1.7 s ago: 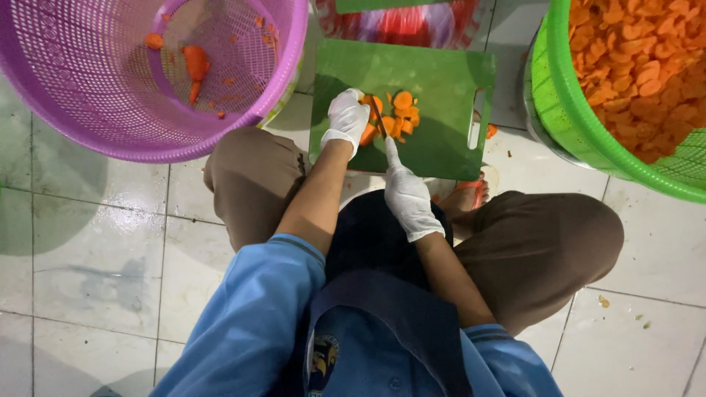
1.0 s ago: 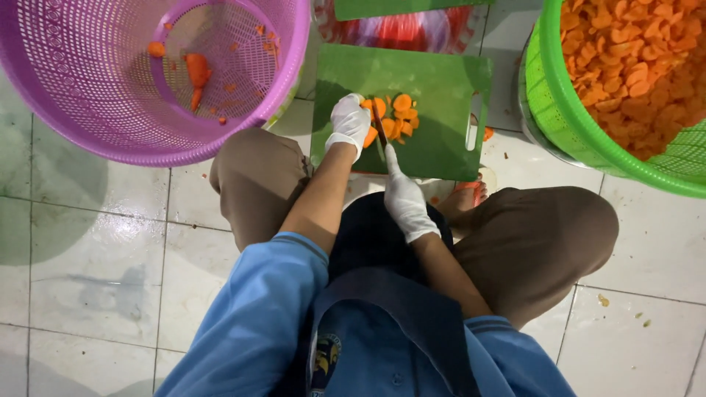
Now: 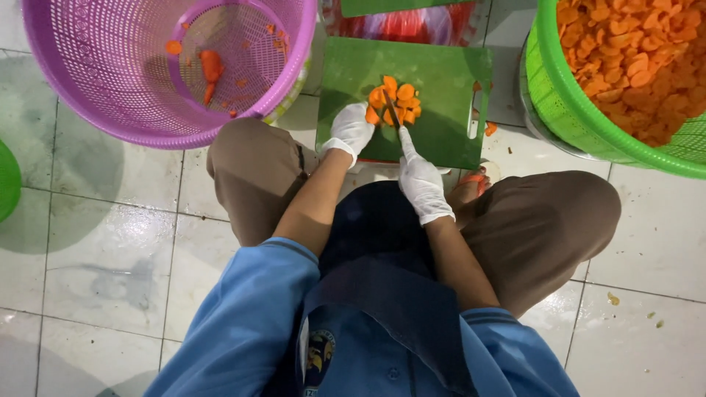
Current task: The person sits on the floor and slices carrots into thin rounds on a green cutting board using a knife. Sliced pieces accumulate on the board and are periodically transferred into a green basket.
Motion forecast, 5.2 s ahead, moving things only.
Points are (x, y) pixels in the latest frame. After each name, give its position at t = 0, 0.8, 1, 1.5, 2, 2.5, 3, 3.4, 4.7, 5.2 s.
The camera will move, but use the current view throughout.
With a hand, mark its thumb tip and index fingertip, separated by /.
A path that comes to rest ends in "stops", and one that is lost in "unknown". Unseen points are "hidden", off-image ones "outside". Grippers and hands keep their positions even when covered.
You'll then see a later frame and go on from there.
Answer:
knife with pink handle: (394, 115) (385, 131) (385, 132) (384, 131) (380, 120) (382, 123) (382, 133) (380, 117) (379, 126) (379, 130)
left hand: (371, 123)/(370, 111) (367, 113)/(364, 107) (367, 98)/(365, 112) (362, 105)/(363, 111) (367, 113)/(362, 106) (368, 117)/(358, 101) (362, 103)/(360, 114) (367, 113)/(360, 104) (363, 105)/(360, 105) (367, 117)/(361, 108)
right hand: (401, 162)/(401, 128) (392, 165)/(400, 142) (393, 167)/(399, 144) (389, 159)/(393, 143) (388, 152)/(390, 133) (389, 152)/(395, 145) (389, 170)/(394, 145) (388, 152)/(389, 134) (389, 156)/(390, 138) (383, 157)/(389, 148)

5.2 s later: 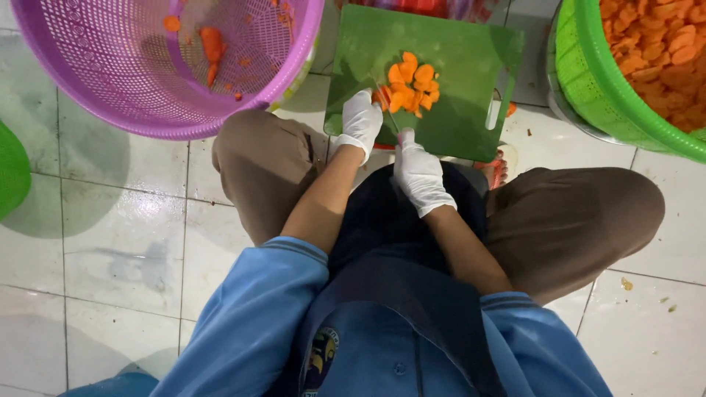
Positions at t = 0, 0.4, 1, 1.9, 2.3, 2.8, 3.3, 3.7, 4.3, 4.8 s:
knife with pink handle: (393, 119) (391, 123) (398, 103) (392, 122) (400, 111) (394, 123) (392, 109) (392, 110) (392, 119) (389, 120)
right hand: (397, 149)/(402, 139) (403, 161)/(405, 139) (398, 128)/(405, 120) (401, 156)/(403, 137) (399, 133)/(407, 127) (397, 152)/(403, 140) (393, 135)/(398, 125) (394, 131)/(400, 126) (396, 151)/(404, 145) (395, 139)/(401, 128)

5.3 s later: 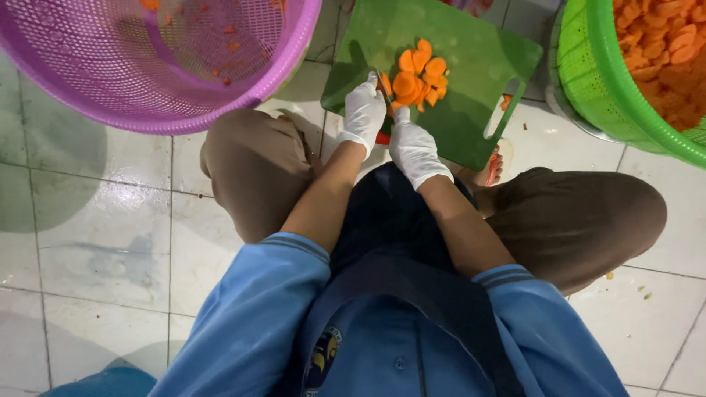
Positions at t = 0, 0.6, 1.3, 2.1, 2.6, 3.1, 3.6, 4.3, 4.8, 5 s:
knife with pink handle: (388, 103) (386, 93) (399, 99) (450, 117) (429, 117) (425, 124) (434, 121) (426, 123) (425, 116) (416, 110)
carrot chunk: (381, 85) (380, 79) (381, 80) (365, 73) stops
left hand: (378, 92)/(374, 76) (379, 85)/(372, 70) (376, 85)/(372, 65) (407, 92)/(406, 63) (396, 83)/(397, 58) (398, 82)/(389, 57) (398, 84)/(402, 64) (380, 78)/(393, 55) (402, 84)/(393, 45) (384, 68)/(376, 49)
right hand: (393, 130)/(400, 118) (391, 123)/(394, 113) (395, 122)/(405, 115) (444, 144)/(455, 130) (426, 153)/(434, 142) (429, 158)/(429, 154) (434, 154)/(436, 150) (428, 153)/(429, 148) (428, 143)/(430, 143) (422, 131)/(420, 144)

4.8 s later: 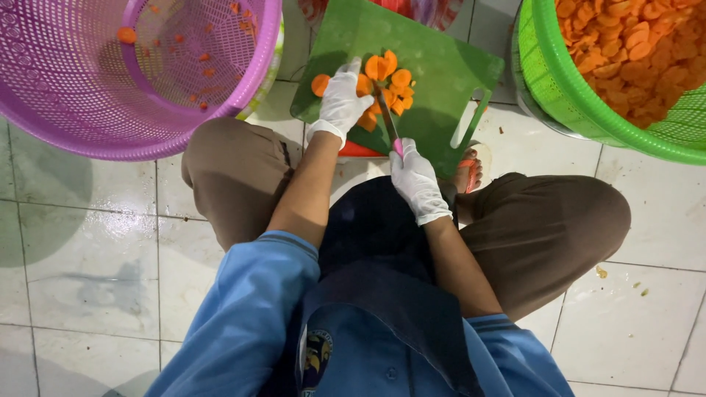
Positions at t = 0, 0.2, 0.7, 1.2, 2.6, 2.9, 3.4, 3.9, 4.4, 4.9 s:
knife with pink handle: (389, 125) (381, 119) (373, 113) (372, 110) (356, 134) (360, 135) (359, 135) (358, 132) (357, 129) (353, 126)
carrot chunk: (321, 85) (321, 85) (321, 85) (321, 85) (311, 92) (335, 107) (340, 106) (336, 107) (334, 101) (336, 99)
left hand: (368, 95)/(356, 59) (349, 81)/(341, 63) (352, 84)/(351, 72) (354, 85)/(355, 73) (319, 93)/(316, 83) (339, 98)/(337, 88) (345, 103)/(343, 92) (343, 104)/(342, 93) (337, 104)/(331, 87) (338, 106)/(330, 87)
right hand: (394, 150)/(397, 150) (388, 139)/(388, 151) (385, 135)/(385, 138) (375, 140)/(381, 133) (368, 164)/(374, 160) (360, 166)/(375, 153) (364, 165)/(376, 157) (362, 163)/(375, 153) (361, 160)/(374, 150) (356, 156)/(368, 148)

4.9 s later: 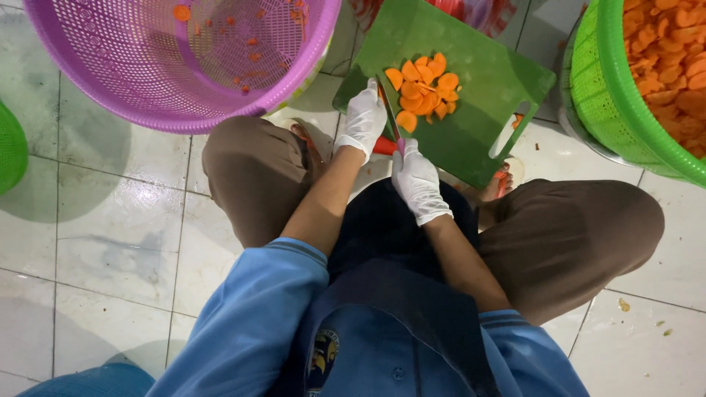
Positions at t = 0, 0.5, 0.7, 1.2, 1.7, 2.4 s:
knife with pink handle: (393, 122) (391, 126) (391, 124) (395, 111) (391, 120) (412, 120)
right hand: (392, 153)/(405, 146) (393, 152)/(402, 150) (392, 147)/(397, 146) (394, 140)/(402, 138) (389, 145)/(397, 143) (418, 151)/(427, 147)

